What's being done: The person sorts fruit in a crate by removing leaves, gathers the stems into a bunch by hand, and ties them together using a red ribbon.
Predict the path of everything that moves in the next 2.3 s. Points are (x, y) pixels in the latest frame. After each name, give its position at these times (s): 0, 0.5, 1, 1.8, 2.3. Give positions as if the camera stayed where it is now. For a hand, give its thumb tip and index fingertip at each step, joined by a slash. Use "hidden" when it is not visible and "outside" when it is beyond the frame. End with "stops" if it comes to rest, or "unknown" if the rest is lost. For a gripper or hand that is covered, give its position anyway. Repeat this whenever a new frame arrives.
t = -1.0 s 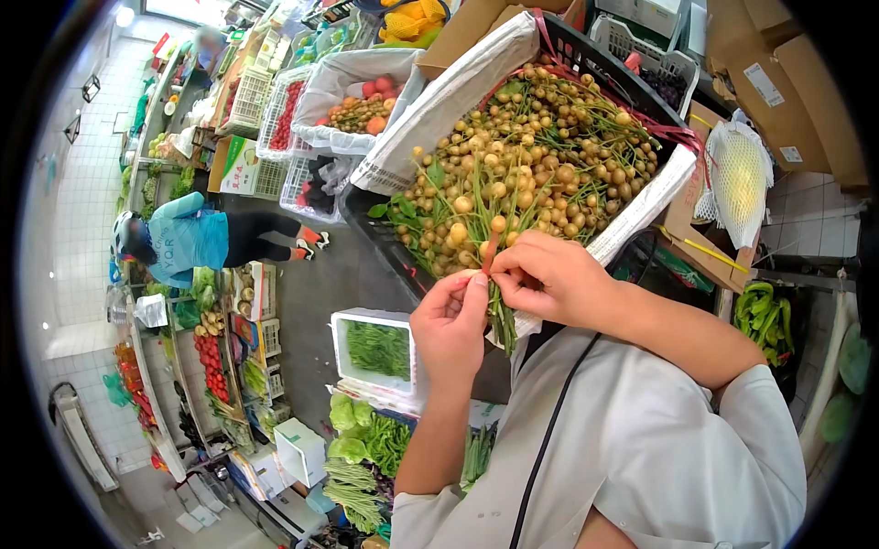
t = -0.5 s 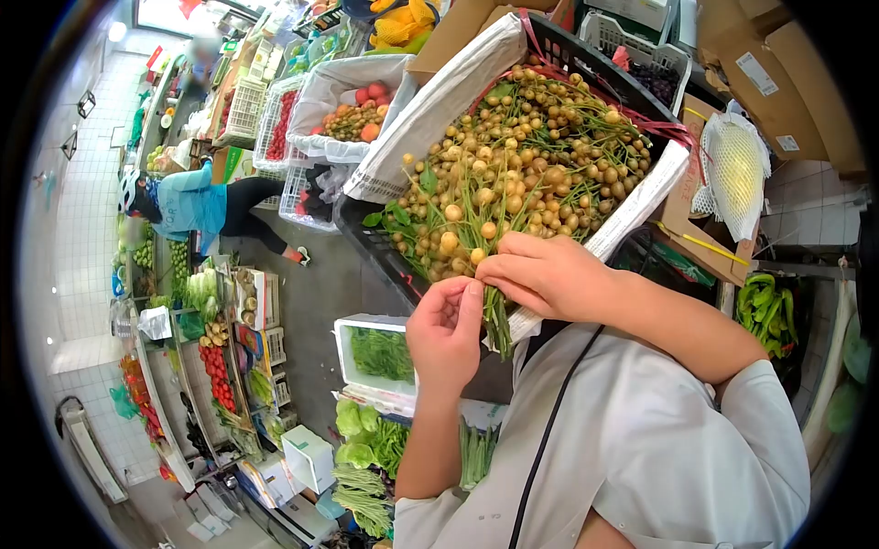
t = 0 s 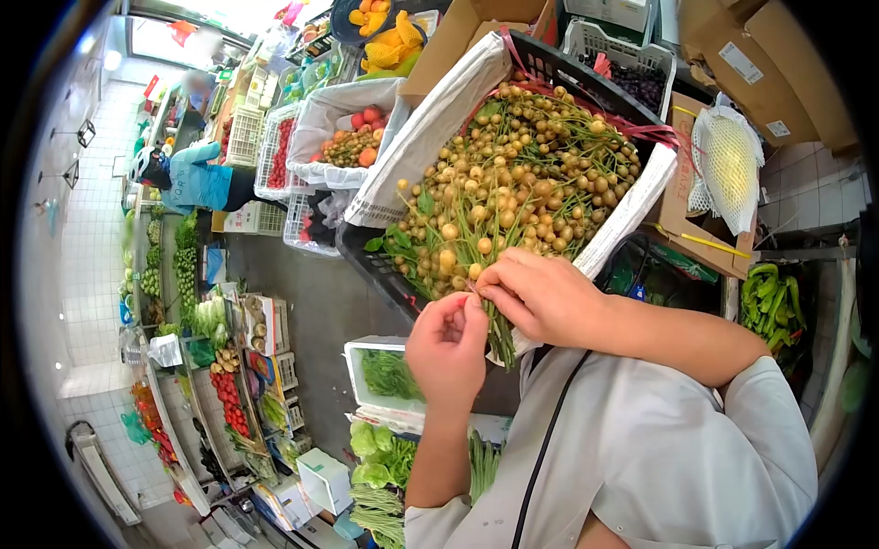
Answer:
red ribbon: (472, 288) (491, 288) stops
left hand: (471, 299)/(469, 296) (481, 292)/(482, 283) (485, 297)/(486, 287) (473, 299)/(475, 296) (461, 311)/(448, 282)
right hand: (492, 295)/(491, 286) (510, 296)/(514, 288) (509, 300)/(518, 291) (524, 288)/(533, 276) (632, 412)/(595, 401)

